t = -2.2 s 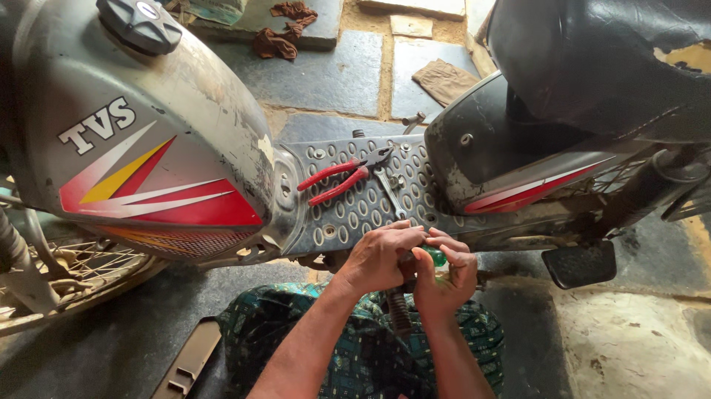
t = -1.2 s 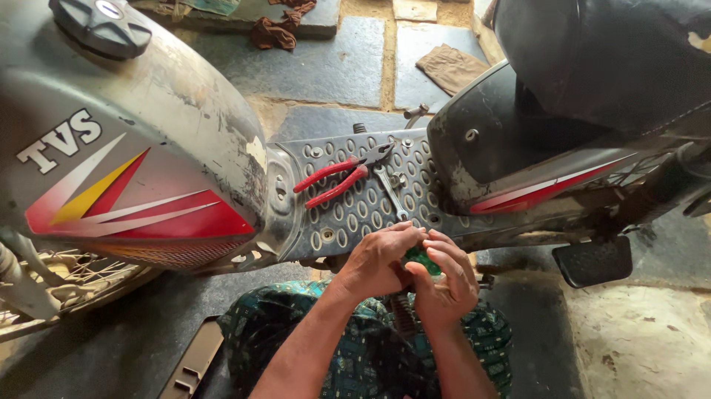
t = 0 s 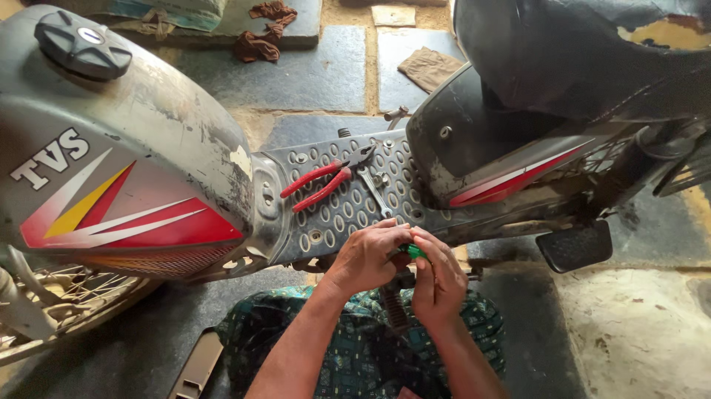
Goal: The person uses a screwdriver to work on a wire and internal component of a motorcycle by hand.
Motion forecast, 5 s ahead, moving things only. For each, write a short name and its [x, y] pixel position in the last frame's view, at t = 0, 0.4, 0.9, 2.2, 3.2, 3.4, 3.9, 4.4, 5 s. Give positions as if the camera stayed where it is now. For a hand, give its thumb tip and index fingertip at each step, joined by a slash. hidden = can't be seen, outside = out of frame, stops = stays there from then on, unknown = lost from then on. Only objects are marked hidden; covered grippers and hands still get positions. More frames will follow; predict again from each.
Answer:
green-handled screwdriver with yellow shaft: [413, 252] [408, 250] [423, 252] [410, 243] [405, 240] [409, 242] [406, 238] [404, 243] [409, 246]
left hand: [409, 257]/[416, 236] [412, 264]/[408, 240] [405, 256]/[410, 240] [409, 253]/[415, 226] [411, 255]/[404, 228] [411, 258]/[408, 233] [402, 249]/[408, 225] [407, 254]/[412, 226] [397, 255]/[408, 232]
right hand: [423, 254]/[417, 236] [405, 250]/[418, 240] [400, 239]/[425, 246] [418, 245]/[414, 227] [414, 248]/[416, 238] [401, 246]/[418, 237] [412, 241]/[409, 225] [416, 248]/[410, 227] [402, 258]/[412, 239]

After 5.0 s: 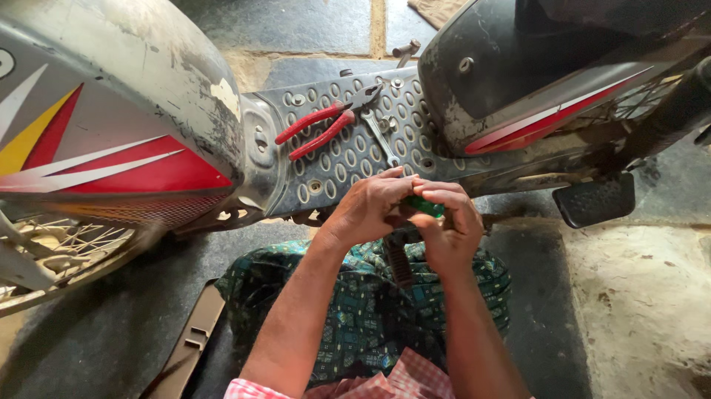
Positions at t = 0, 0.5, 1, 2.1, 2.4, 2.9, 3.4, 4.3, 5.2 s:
green-handled screwdriver with yellow shaft: [422, 204] [420, 204] [430, 228] [418, 238] [417, 241] [413, 245] [406, 249] stops
left hand: [407, 215]/[421, 189] [420, 220]/[422, 192] [413, 217]/[419, 208] [403, 223]/[419, 214] [401, 225]/[416, 218] [404, 229]/[412, 225] [401, 228]/[410, 230] [398, 227]/[402, 230] [401, 245]/[405, 241]
right hand: [414, 216]/[427, 195] [436, 203]/[438, 191] [442, 234]/[443, 214] [431, 267]/[443, 261] [425, 269]/[440, 264] [419, 272]/[427, 261] [411, 270]/[417, 252] [404, 281]/[412, 257] [410, 273]/[421, 259]

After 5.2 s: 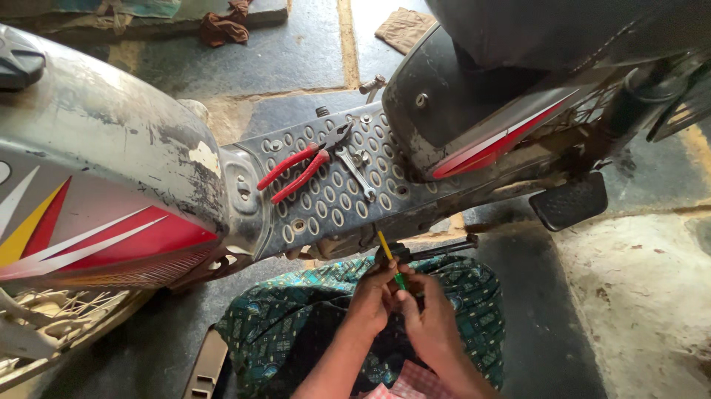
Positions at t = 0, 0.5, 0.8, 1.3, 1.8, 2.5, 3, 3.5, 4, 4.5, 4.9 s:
left hand: [393, 265]/[397, 260] [396, 261]/[392, 260] [383, 257]/[399, 252] [380, 255]/[382, 252] [399, 261]/[402, 260] [394, 261]/[414, 253] [407, 260]/[408, 259] [389, 263]/[406, 258] [392, 266]/[404, 263] stops
right hand: [404, 293]/[413, 278] [396, 309]/[406, 281] [395, 305]/[406, 289] [392, 315]/[410, 284] [401, 313]/[410, 281] [408, 297]/[409, 276] [410, 319]/[422, 286] [408, 314]/[413, 291] [411, 305]/[407, 294] [403, 317]/[417, 292] [402, 327]/[411, 301]

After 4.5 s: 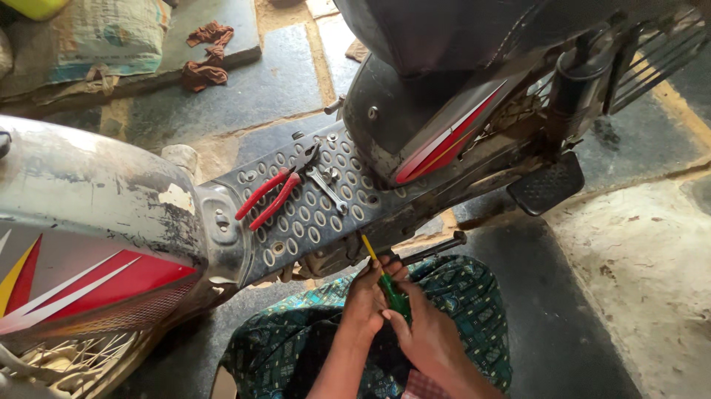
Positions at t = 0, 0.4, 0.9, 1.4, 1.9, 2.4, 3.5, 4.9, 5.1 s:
right hand: [390, 312]/[402, 286] [389, 321]/[395, 296] [389, 307]/[394, 290] [388, 314]/[393, 277] [388, 306]/[398, 285] [387, 319]/[388, 282] [386, 315]/[388, 274] [396, 309]/[399, 292] [393, 308]/[396, 289]

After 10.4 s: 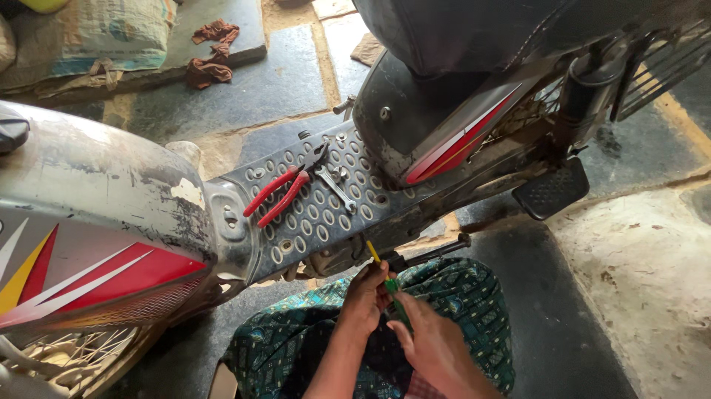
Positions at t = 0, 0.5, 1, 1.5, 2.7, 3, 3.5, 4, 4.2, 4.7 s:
right hand: [391, 325]/[398, 289] [400, 311]/[405, 290] [394, 319]/[407, 273] [397, 315]/[400, 288] [396, 316]/[398, 284] [400, 311]/[404, 295] [396, 319]/[401, 280] [405, 312]/[403, 298] [401, 309]/[401, 304] [394, 324]/[397, 289]

